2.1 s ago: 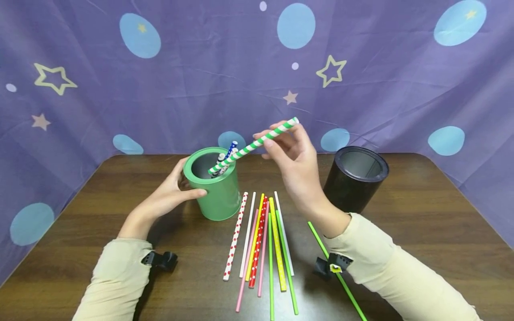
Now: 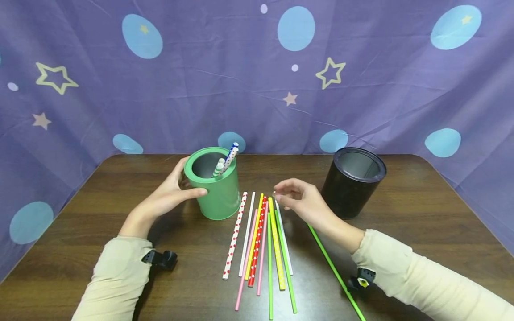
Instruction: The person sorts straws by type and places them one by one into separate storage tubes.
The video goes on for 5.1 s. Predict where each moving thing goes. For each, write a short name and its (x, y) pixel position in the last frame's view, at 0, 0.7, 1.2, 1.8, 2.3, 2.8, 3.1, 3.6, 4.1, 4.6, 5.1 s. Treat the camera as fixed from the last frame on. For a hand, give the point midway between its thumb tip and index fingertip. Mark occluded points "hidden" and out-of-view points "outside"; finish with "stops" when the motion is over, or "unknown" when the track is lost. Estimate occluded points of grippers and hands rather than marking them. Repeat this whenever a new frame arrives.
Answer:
thick yellow straw: (276, 243) (276, 243) (276, 245) (281, 240) (283, 227) (285, 215) (281, 206) (283, 186) (286, 169) (283, 153) (275, 151)
right hand: (269, 194) (264, 203) (260, 206) (262, 201) (268, 186) (275, 172) (276, 164) (289, 148) (305, 139) (313, 136) (301, 144)

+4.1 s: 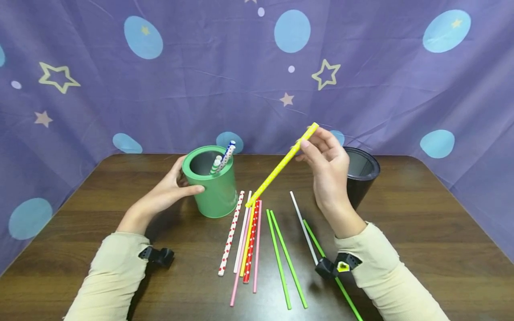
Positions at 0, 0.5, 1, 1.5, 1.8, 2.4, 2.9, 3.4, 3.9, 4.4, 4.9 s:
thick yellow straw: (281, 166) (278, 150) (271, 149) (250, 157) (238, 160) (226, 163) stops
right hand: (300, 136) (307, 134) (296, 142) (275, 151) (258, 156) (237, 158) (239, 169) (247, 188) (247, 208) (246, 212) (245, 214)

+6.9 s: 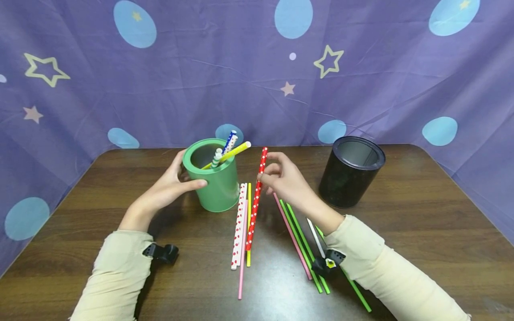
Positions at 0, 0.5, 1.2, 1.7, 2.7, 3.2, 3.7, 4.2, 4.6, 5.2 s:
red straw with white dots: (257, 199) (256, 178) (260, 152) (252, 152) (227, 159) (212, 160) stops
right hand: (255, 167) (266, 150) (281, 141) (266, 148) (226, 157) (221, 162) (228, 169) (232, 182) (234, 191) (233, 198)

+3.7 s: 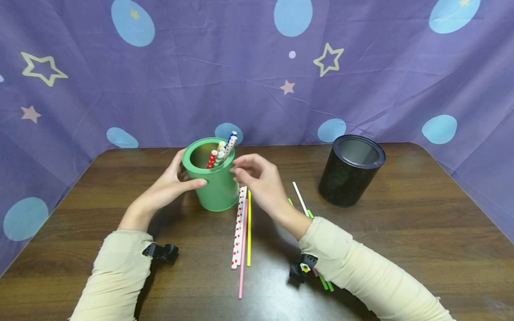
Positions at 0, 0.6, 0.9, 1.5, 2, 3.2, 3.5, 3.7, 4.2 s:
white straw with red dots: (238, 226) (238, 226) (238, 226) (236, 227) (224, 227) (233, 229) (235, 233) (249, 229) (248, 224)
right hand: (228, 168) (232, 181) (234, 190) (233, 197) (232, 197) (236, 196) (238, 195) (237, 193) (239, 185)

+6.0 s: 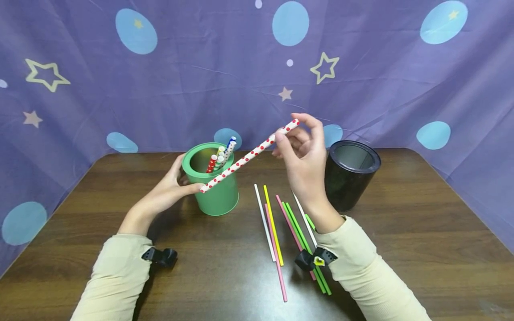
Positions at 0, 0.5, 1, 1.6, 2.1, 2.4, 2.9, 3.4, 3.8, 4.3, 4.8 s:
white straw with red dots: (249, 156) (257, 146) (241, 153) (230, 160) (219, 158) stops
right hand: (279, 125) (284, 124) (263, 136) (246, 148) (248, 148) (251, 148) (286, 152) (340, 150) (363, 147) (369, 149) (359, 160)

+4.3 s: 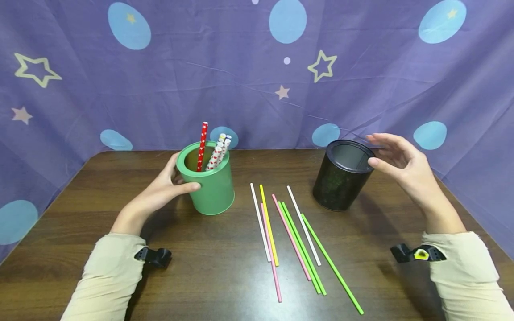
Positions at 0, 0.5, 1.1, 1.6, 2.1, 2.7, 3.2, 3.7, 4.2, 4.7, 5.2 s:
thin white straw: (260, 222) (260, 222) (260, 222) (260, 222) (260, 222) (260, 222) (261, 223) (250, 215) (256, 208) (277, 185) (303, 146)
left hand: (189, 167) (188, 167) (176, 175) (183, 198) (233, 211) (253, 194) (252, 192) (251, 191) (255, 178) (269, 150) (283, 114)
right hand: (365, 149) (356, 160) (347, 165) stops

